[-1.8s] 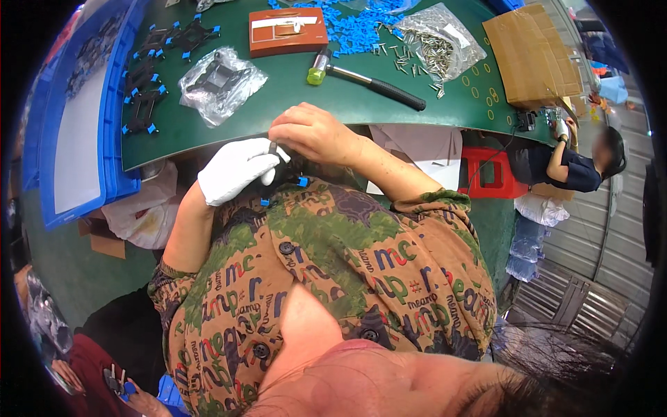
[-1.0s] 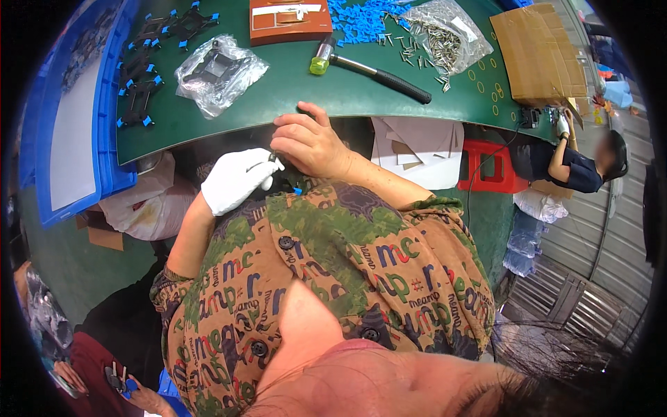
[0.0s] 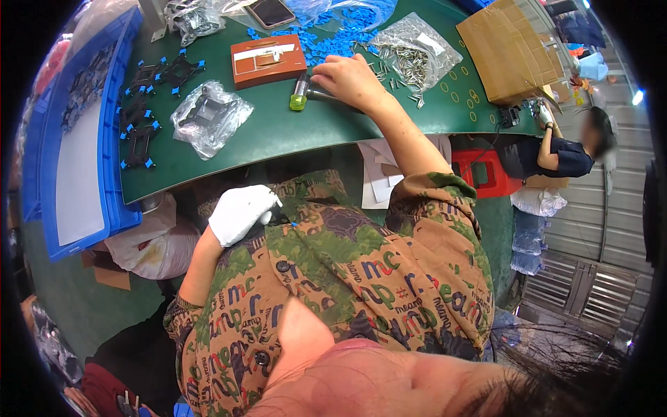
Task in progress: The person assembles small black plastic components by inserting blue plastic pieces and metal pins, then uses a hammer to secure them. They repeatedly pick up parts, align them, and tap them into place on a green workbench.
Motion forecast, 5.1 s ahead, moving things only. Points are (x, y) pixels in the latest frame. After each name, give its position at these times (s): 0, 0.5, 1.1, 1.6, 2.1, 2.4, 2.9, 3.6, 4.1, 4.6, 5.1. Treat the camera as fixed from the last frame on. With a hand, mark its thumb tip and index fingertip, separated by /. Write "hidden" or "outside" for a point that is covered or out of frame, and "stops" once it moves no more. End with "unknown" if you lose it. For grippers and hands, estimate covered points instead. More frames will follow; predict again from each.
black X-shaped plastic bracket with blue tips: (276, 216) (277, 215) (275, 215) (280, 213) (281, 213) (284, 213) (235, 173) (263, 44) stops
mallet with yellow-green tip and black handle: (336, 98) (336, 98) (336, 98) (336, 98) (336, 98) (336, 98) (336, 98) (339, 63) (316, 34) (306, 37) (331, 20)
small blue plastic clip: hidden hidden (312, 89) (276, 188) (276, 193) hidden hidden hidden hidden hidden hidden
left hand: (272, 198)/(272, 208) (270, 198)/(274, 207) (272, 197)/(273, 206) (277, 201)/(275, 210) (280, 202)/(271, 214) (280, 204)/(272, 214) (219, 168)/(227, 154) (252, 44)/(253, 43) (258, 47)/(260, 45) (258, 47)/(261, 45) (256, 49)/(260, 36)
right hand: (318, 80)/(317, 76) (330, 75)/(340, 74) (315, 92)/(320, 90) (283, 189)/(291, 187) (283, 197)/(295, 192) (283, 201)/(295, 198) (301, 149)/(306, 141) (342, 88)/(345, 80) (323, 53)/(321, 43) (310, 50)/(311, 30) (330, 40)/(334, 18)

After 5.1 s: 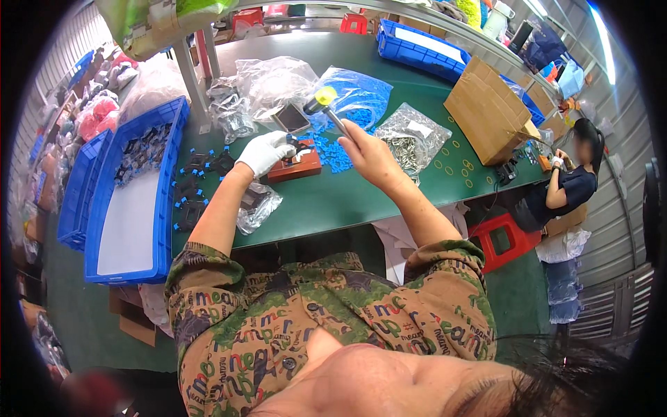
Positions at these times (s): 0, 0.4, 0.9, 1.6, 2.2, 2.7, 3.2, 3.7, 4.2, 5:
black X-shaped plastic bracket with blue tips: (294, 145) (273, 153) (290, 144) (299, 149) (296, 148) (297, 150) (245, 155) (223, 193) (210, 234) (221, 248)
mallet with yellow-green tip and black handle: (341, 126) (366, 147) (356, 153) (337, 114) (344, 109) (340, 138) (350, 196) (348, 194) stops
left hand: (288, 151)/(291, 139) (268, 155)/(264, 147) (290, 146)/(286, 142) (294, 150)/(292, 142) (294, 147)/(289, 140) (294, 148)/(289, 141) (241, 147)/(249, 140) (211, 199)/(217, 189) (195, 230)/(198, 222) (212, 249)/(212, 242)
right hand: (342, 142)/(343, 124) (364, 160)/(365, 144) (354, 168)/(355, 151) (341, 131)/(339, 116) (351, 123)/(349, 109) (347, 148)/(344, 139) (354, 200)/(354, 189) (339, 195)/(336, 186) (313, 120)/(315, 119) (299, 102)/(307, 94)

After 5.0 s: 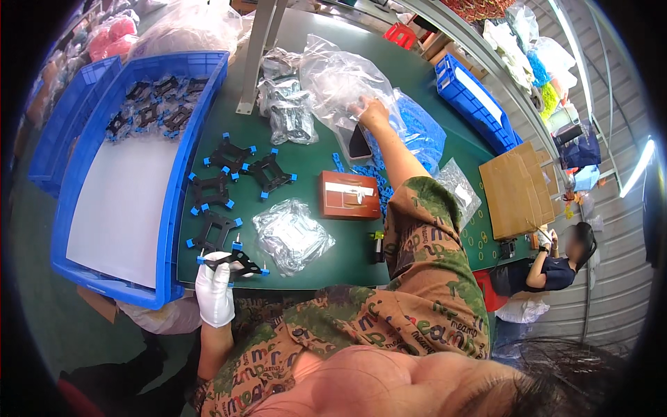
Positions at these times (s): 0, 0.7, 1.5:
small clear plastic bag: (352, 106) (346, 94) (385, 135)
right hand: (351, 106)/(360, 100) (342, 92)/(347, 94) (392, 143)/(378, 137)

